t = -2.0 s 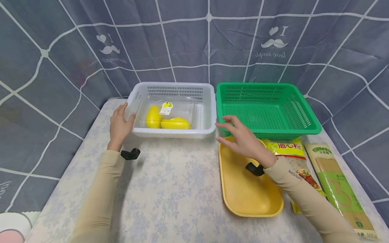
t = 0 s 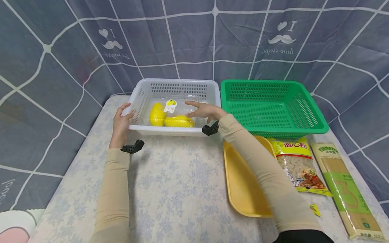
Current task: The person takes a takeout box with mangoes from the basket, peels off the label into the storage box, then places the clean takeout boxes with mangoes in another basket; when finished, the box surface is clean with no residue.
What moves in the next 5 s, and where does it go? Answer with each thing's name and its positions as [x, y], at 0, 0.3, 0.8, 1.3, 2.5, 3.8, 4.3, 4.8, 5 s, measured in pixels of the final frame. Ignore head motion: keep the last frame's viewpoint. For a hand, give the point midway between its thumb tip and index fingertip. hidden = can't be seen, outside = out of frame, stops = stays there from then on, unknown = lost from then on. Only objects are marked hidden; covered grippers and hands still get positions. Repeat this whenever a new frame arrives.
clear plastic takeout box with mangoes: [171, 112] [171, 112] [172, 111] [176, 108] [199, 123] [177, 165] stops
white and yellow mango label: [170, 106] [170, 106] [170, 105] [174, 101] [203, 116] [176, 157] stops
right hand: [183, 109] [183, 109] [183, 107] [188, 103] [229, 123] [199, 159] stops

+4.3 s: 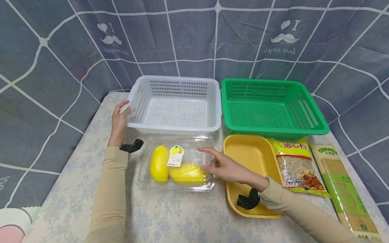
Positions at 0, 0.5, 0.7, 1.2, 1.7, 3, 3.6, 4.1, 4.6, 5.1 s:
white and yellow mango label: [176, 156] [175, 156] [175, 156] [175, 156] [175, 156] [175, 156] [175, 156] [175, 157] [175, 157] [192, 146]
left hand: [126, 103] [125, 102] [126, 102] [122, 103] [128, 119] [167, 157] stops
right hand: [197, 160] [197, 161] [198, 160] [207, 161] [216, 154] [188, 146] [172, 151] [175, 152] [176, 152] [198, 144]

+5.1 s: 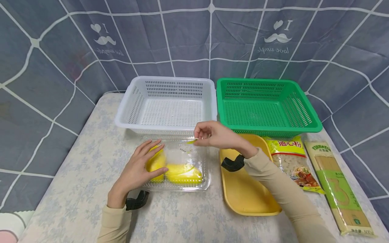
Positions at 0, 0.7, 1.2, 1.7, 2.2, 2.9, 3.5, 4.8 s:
white and yellow mango label: [188, 146] [239, 165] [239, 169] stops
right hand: [194, 144] [239, 161] [239, 164] [238, 162] [236, 163] [304, 110] [318, 107] [308, 105]

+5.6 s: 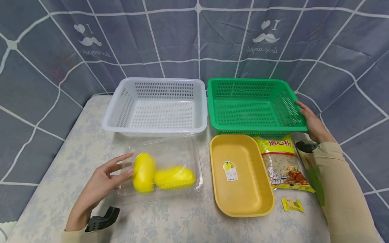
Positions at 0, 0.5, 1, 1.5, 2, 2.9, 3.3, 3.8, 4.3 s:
clear plastic takeout box with mangoes: [161, 169] [166, 136] [193, 88] [241, 82] [250, 100] [248, 107] stops
left hand: [129, 162] [126, 134] [154, 93] [207, 79] [229, 89] [228, 95] [227, 101] [228, 94] [224, 100]

